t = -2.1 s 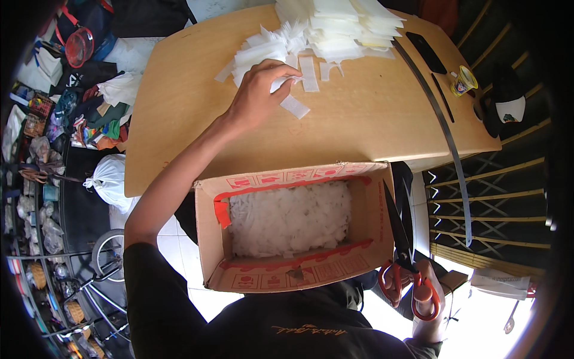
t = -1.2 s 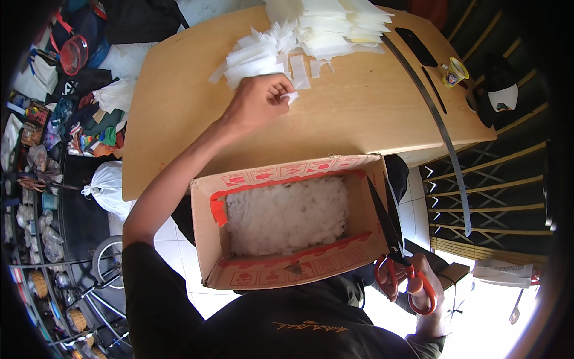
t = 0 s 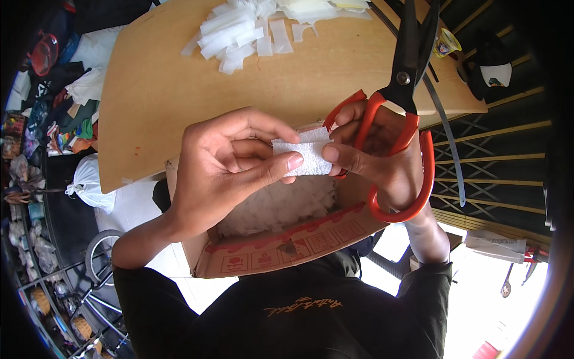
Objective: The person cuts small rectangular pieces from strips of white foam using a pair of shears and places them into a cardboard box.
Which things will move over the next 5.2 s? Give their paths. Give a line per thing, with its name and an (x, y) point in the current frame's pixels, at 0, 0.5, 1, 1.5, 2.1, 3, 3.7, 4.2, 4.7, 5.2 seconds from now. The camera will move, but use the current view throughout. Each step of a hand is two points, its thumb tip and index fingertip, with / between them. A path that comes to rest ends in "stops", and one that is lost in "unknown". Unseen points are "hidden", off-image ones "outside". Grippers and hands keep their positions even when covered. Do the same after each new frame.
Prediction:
red-handled shears: (403, 83) (402, 91) (406, 92) (425, 103) (393, 253) (358, 264) (371, 258) (360, 263) (358, 257) (366, 258)
short white foam strips: (303, 154) (310, 156) (311, 158) (307, 158) (324, 189) (304, 229) (291, 217) (292, 216) (296, 218) (283, 202)
left hand: (291, 163)/(292, 136) (299, 160)/(299, 138) (299, 160)/(296, 143) (288, 164)/(286, 157) (302, 193)/(297, 193) (296, 233)/(292, 238) (280, 218)/(279, 215) (281, 220)/(276, 211) (281, 220)/(277, 212) (266, 204)/(268, 196)
right hand: (326, 155)/(334, 126) (316, 188)/(334, 127) (320, 176)/(337, 132) (367, 169)/(371, 150) (376, 320)/(383, 256) (361, 326)/(374, 274) (356, 334)/(362, 277) (364, 327)/(362, 264) (361, 316)/(379, 272) (350, 339)/(358, 282)

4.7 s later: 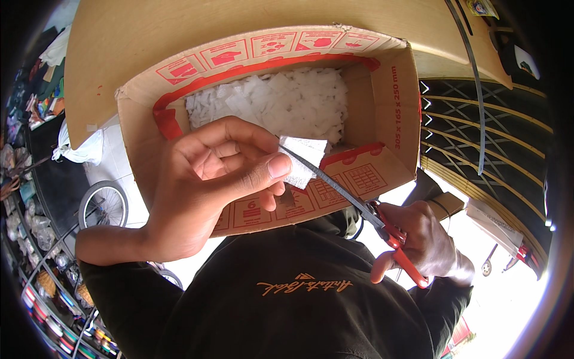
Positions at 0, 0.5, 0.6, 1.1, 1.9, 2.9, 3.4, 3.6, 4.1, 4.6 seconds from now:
red-handled shears: (372, 215) (382, 219) (375, 223) (359, 223) (359, 219) (429, 176) (424, 173) (423, 172) (416, 172) (416, 171)
short white foam strips: (300, 160) (282, 136) (280, 132) (297, 137) (295, 148) hidden hidden hidden hidden hidden
left hand: (277, 163)/(272, 150) (255, 139)/(258, 126) (253, 139)/(254, 125) (274, 152)/(273, 137) (283, 164)/(280, 160) unknown
right hand: (370, 293)/(393, 236) (355, 320)/(369, 245) (365, 318)/(376, 239) (350, 313)/(359, 227) (346, 282)/(376, 238) (448, 231)/(425, 196) (440, 222)/(418, 209) (438, 224)/(418, 213) (423, 222)/(409, 221) (429, 229)/(413, 218)

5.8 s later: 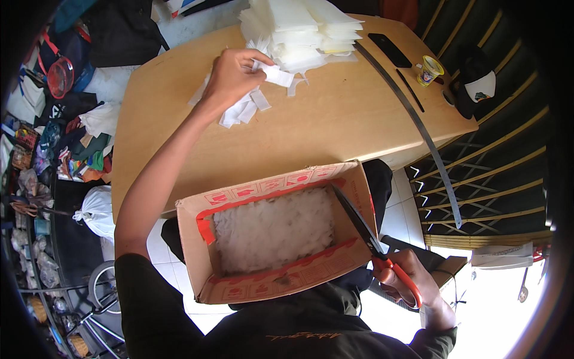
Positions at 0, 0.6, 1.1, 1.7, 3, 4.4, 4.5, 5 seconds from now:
red-handled shears: (377, 249) (393, 190) (389, 164) (391, 164) (371, 159) (407, 244) (414, 256) (375, 294)
long white foam strips: (276, 75) (319, 186) (323, 213) (318, 209) (302, 207) (287, 226) (278, 216) (301, 262)
left hand: (262, 73)/(270, 65) (289, 194)/(279, 179) (301, 219)/(307, 201) (313, 229)/(319, 182) (298, 212)/(297, 193) (282, 226)/(282, 218) (274, 212)/(276, 207) (305, 258)/(304, 252)
right hand: (384, 279)/(383, 286) (388, 237)/(368, 224) (346, 217)/(346, 209) (345, 211)/(349, 221) (331, 212)/(342, 208) (390, 298)/(381, 271) (387, 314)/(383, 286) (372, 347)/(380, 304)

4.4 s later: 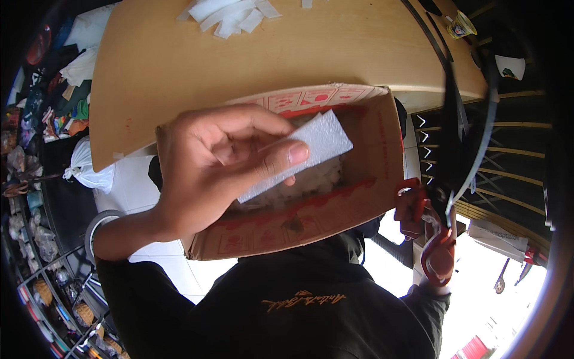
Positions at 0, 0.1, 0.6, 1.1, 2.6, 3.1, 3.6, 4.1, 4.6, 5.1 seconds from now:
red-handled shears: (441, 196) (442, 211) (390, 248) (376, 243) (380, 236) (374, 245) (374, 236) (377, 241) (372, 237) (372, 232)
long white foam strips: (300, 154) (288, 140) (316, 205) (312, 212) (290, 203) (296, 198) (303, 191) (303, 199) (302, 204) (296, 208)
left hand: (295, 154)/(293, 142) (286, 133)/(286, 126) (323, 201)/(319, 190) (322, 199)/(316, 198) (303, 183)/(300, 183) (300, 183)/(284, 175) (301, 186)/(295, 166) (301, 188)/(294, 161) (304, 191)/(295, 163) (307, 194)/(299, 170)
right hand: (420, 260)/(405, 222) (409, 277)/(402, 240) (386, 313)/(392, 258) (372, 308)/(386, 260) (368, 312)/(380, 260) (372, 311)/(379, 251) (367, 293)/(384, 254) (375, 310)/(392, 252) (372, 303)/(384, 247) (366, 282)/(390, 251)

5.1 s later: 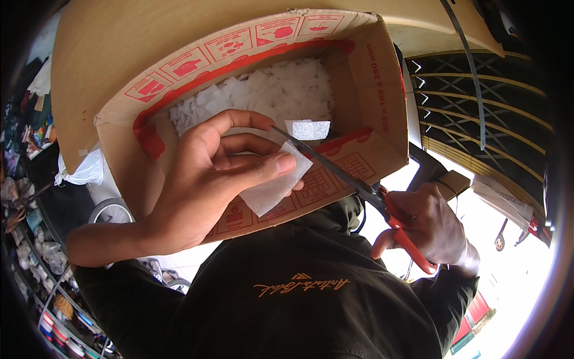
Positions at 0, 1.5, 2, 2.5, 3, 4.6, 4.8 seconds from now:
long white foam strips: (275, 180) (283, 160) (277, 148) (286, 151) (291, 145) (297, 144) (296, 145)
left hand: (287, 162)/(276, 129) (266, 156)/(262, 121) (256, 143)/(246, 116) (264, 150)/(257, 121) (285, 151)/(286, 157) (275, 146)/(280, 135) (278, 149)/(282, 142)
right hand: (368, 263)/(396, 222) (376, 275)/(399, 223) (382, 301)/(388, 213) (374, 292)/(393, 218) (373, 290)/(394, 216) stops

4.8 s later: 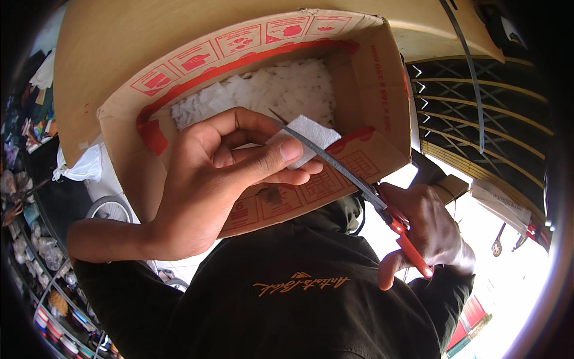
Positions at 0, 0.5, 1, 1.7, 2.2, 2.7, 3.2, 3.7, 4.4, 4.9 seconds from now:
red-handled shears: (377, 203) (372, 196) (390, 207) (374, 204) (372, 199) (421, 168) (416, 163) (409, 160) (406, 159) (410, 172)
long white foam strips: (303, 142) (301, 146) (296, 129) (316, 140) (299, 157) hidden hidden hidden hidden hidden
left hand: (286, 145)/(289, 138) (287, 151)/(286, 149) (274, 135)/(280, 130) (282, 152)/(275, 135) (284, 155)/(270, 143) (172, 60)/(188, 47) outside outside outside outside
right hand: (371, 288)/(392, 215) (363, 268)/(397, 222) (387, 288)/(398, 218) (370, 290)/(388, 212) (366, 268)/(393, 215) (426, 229)/(419, 182) (427, 211)/(416, 206) (411, 212)/(408, 208) (404, 213)/(405, 207) (420, 246)/(411, 212)

